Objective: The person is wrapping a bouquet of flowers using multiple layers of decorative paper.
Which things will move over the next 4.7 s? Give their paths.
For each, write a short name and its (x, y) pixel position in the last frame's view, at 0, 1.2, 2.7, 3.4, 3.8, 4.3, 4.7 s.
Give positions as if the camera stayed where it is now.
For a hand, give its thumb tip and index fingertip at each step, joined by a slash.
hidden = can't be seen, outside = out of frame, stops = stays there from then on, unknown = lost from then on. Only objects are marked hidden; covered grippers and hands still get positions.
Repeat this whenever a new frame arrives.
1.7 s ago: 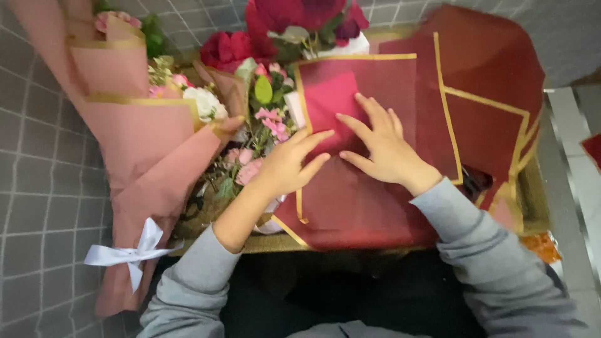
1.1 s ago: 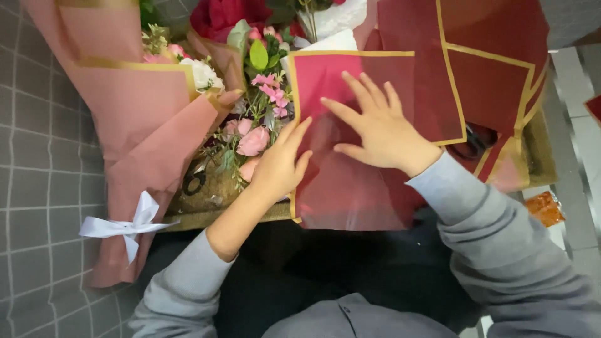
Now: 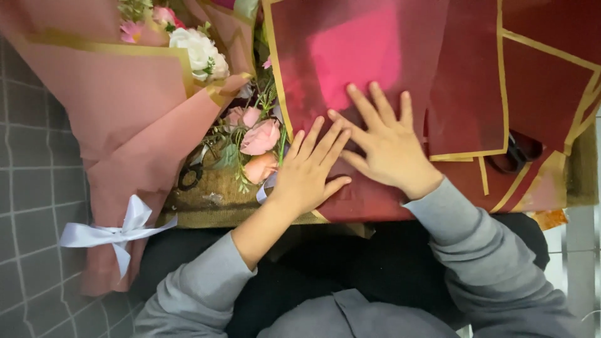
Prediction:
translucent red wrapping sheet with gold border: (362, 99) (374, 124) (396, 134) (392, 131) (396, 127) (401, 127) (417, 109)
left hand: (351, 181)/(349, 131) (309, 141)/(306, 105) (347, 170)/(362, 128) (375, 181)/(386, 146) (374, 177)/(379, 142) (369, 171)/(374, 140) (359, 163)/(334, 109)
right hand: (342, 154)/(331, 109) (374, 146)/(388, 90) (360, 138)/(371, 88) (402, 107)/(401, 102) (397, 114)/(421, 98) (394, 119)/(455, 61) (416, 122)/(507, 58)

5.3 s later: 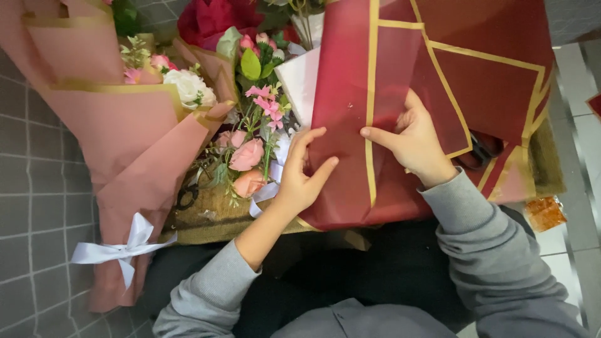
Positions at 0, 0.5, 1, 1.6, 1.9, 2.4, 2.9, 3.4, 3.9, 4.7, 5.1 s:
translucent red wrapping sheet with gold border: (364, 108) (353, 121) (365, 134) (356, 119) (355, 131) (366, 142) (366, 139) (365, 142) (405, 89) stops
folded red wrapping sheet with gold border: (437, 99) (437, 99) (437, 99) (437, 99) (440, 94) (477, 107) (511, 105) (484, 134) (432, 133) (375, 105) (355, 99)
left hand: (339, 159)/(326, 130) (326, 162)/(316, 130) (327, 169)/(320, 137) (311, 164)/(286, 131) (315, 171)/(301, 136) (309, 163)/(305, 132) (303, 154)/(313, 133) (306, 154)/(325, 131) (279, 170)/(262, 141) (341, 130)/(334, 133) (338, 132)/(332, 127)
right hand: (357, 135)/(377, 92) (371, 124)/(398, 80) (400, 129)/(428, 87) (437, 134)/(460, 97) (454, 122)/(472, 94) (456, 120)/(482, 100) (461, 140)/(468, 137) (420, 186)/(411, 188) (399, 169)/(396, 160) (351, 148)/(369, 126) (361, 138)/(364, 127)

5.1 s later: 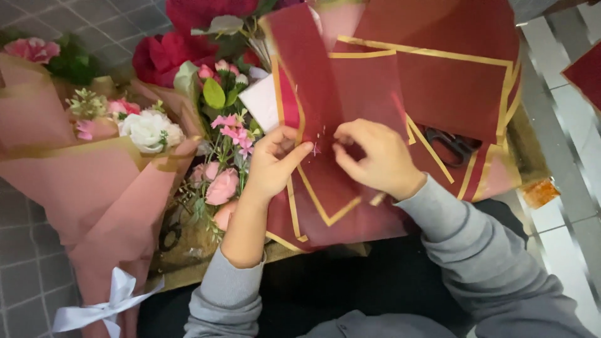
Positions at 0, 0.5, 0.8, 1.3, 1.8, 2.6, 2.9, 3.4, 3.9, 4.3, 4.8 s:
folded red wrapping sheet with gold border: (319, 117) (327, 125) (324, 133) (319, 138) (319, 136) (320, 142) (328, 150) (324, 143) (329, 146) stops
left hand: (314, 145)/(307, 141) (316, 150)/(307, 138) (323, 152)/(320, 149) (309, 148)/(309, 151) (303, 144)/(303, 147) (323, 164)/(312, 165) (328, 160)/(316, 164) (327, 156)/(316, 168) (323, 153)/(316, 169) (323, 151)/(314, 169) (319, 150)/(311, 168)
right hand: (337, 149)/(337, 137) (347, 148)/(341, 150) (346, 158)/(337, 155) (346, 161)/(334, 166) (354, 158)/(341, 160) (339, 149)/(332, 147) (341, 155)/(335, 153) (338, 139)/(334, 141) (335, 134)/(334, 134) stops

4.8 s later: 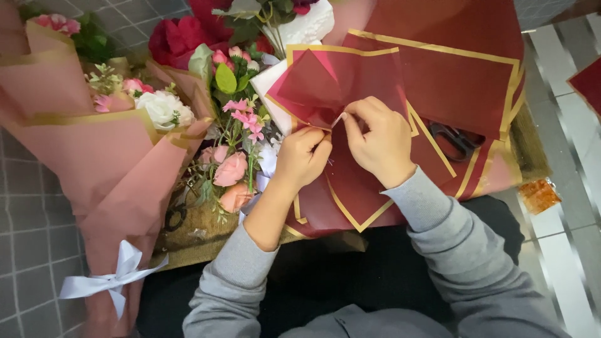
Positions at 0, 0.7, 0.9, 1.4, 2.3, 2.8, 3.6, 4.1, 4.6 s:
folded red wrapping sheet with gold border: (338, 136) (339, 134) (335, 151) (331, 145) (344, 151) (345, 149) (341, 151) (345, 152) (350, 146)
left hand: (330, 136)/(321, 153) (313, 124)/(313, 120) (323, 131)/(321, 119) (322, 130)/(323, 129) (334, 144)/(328, 136) (326, 143)/(326, 143) (332, 151)/(338, 143) (333, 144)/(334, 134) (333, 142)/(335, 140)
right hand: (348, 116)/(345, 117) (367, 118)/(367, 117) (350, 136)/(350, 135) (343, 137)/(344, 138) (346, 137)/(344, 134) (352, 145)/(355, 139) (340, 147)/(336, 136) (343, 144)/(338, 136) (342, 148)/(341, 140)

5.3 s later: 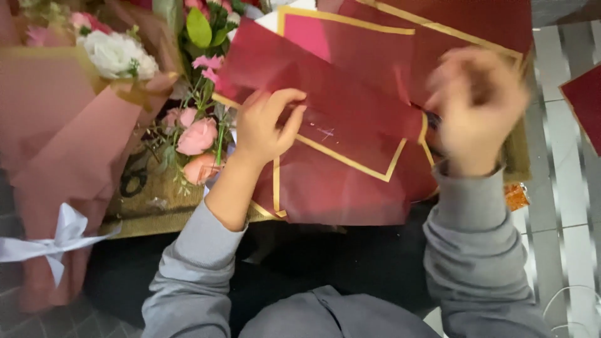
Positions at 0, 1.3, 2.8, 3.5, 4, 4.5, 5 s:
translucent red wrapping sheet with gold border: (352, 66) (352, 66) (352, 66) (352, 66) (352, 66) (352, 66) (414, 195)
folded red wrapping sheet with gold border: (319, 103) (318, 104) (308, 95) (309, 104) (305, 101) (311, 95) (312, 191)
left hand: (300, 107)/(301, 96) (301, 111)/(309, 77) (302, 96)/(294, 61) (299, 96)/(285, 58) (298, 100)/(289, 61) (283, 111)/(281, 76) (322, 152)/(323, 151)
right hand: (451, 68)/(450, 60) (341, 115)/(340, 110) (311, 131)/(306, 131) (342, 123)/(346, 124) (326, 129)/(322, 139) (507, 79)/(505, 67) (468, 81)/(472, 80)

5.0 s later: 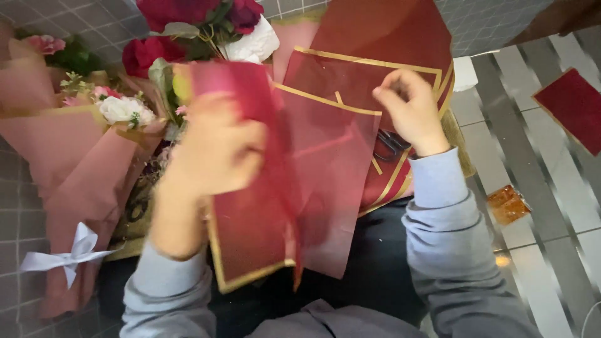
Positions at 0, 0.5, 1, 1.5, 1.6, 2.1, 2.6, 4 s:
translucent red wrapping sheet with gold border: (324, 174) (301, 147) (298, 147) (321, 173) (313, 173) (245, 159) (208, 183) (336, 191)
folded red wrapping sheet with gold border: (249, 178) (344, 217) (340, 222) (298, 183) (286, 174) (183, 164) (160, 191) (289, 165)
dark red wrapping sheet with gold border: hidden hidden hidden hidden hidden (311, 120) (290, 123) (394, 141)
left hand: (254, 150)/(252, 148) (321, 201)/(345, 156) (343, 204)/(344, 154) (286, 176)/(266, 135) (283, 172)/(263, 131) (169, 179)/(135, 140) (161, 205)/(146, 188) (288, 165)/(289, 157)
right hand: (381, 93)/(383, 91) (373, 132)/(375, 121) (342, 166)/(335, 121) (373, 152)/(372, 120) (368, 151)/(370, 120) (365, 123)/(365, 108) (327, 118)/(320, 103) (396, 85)/(391, 86)

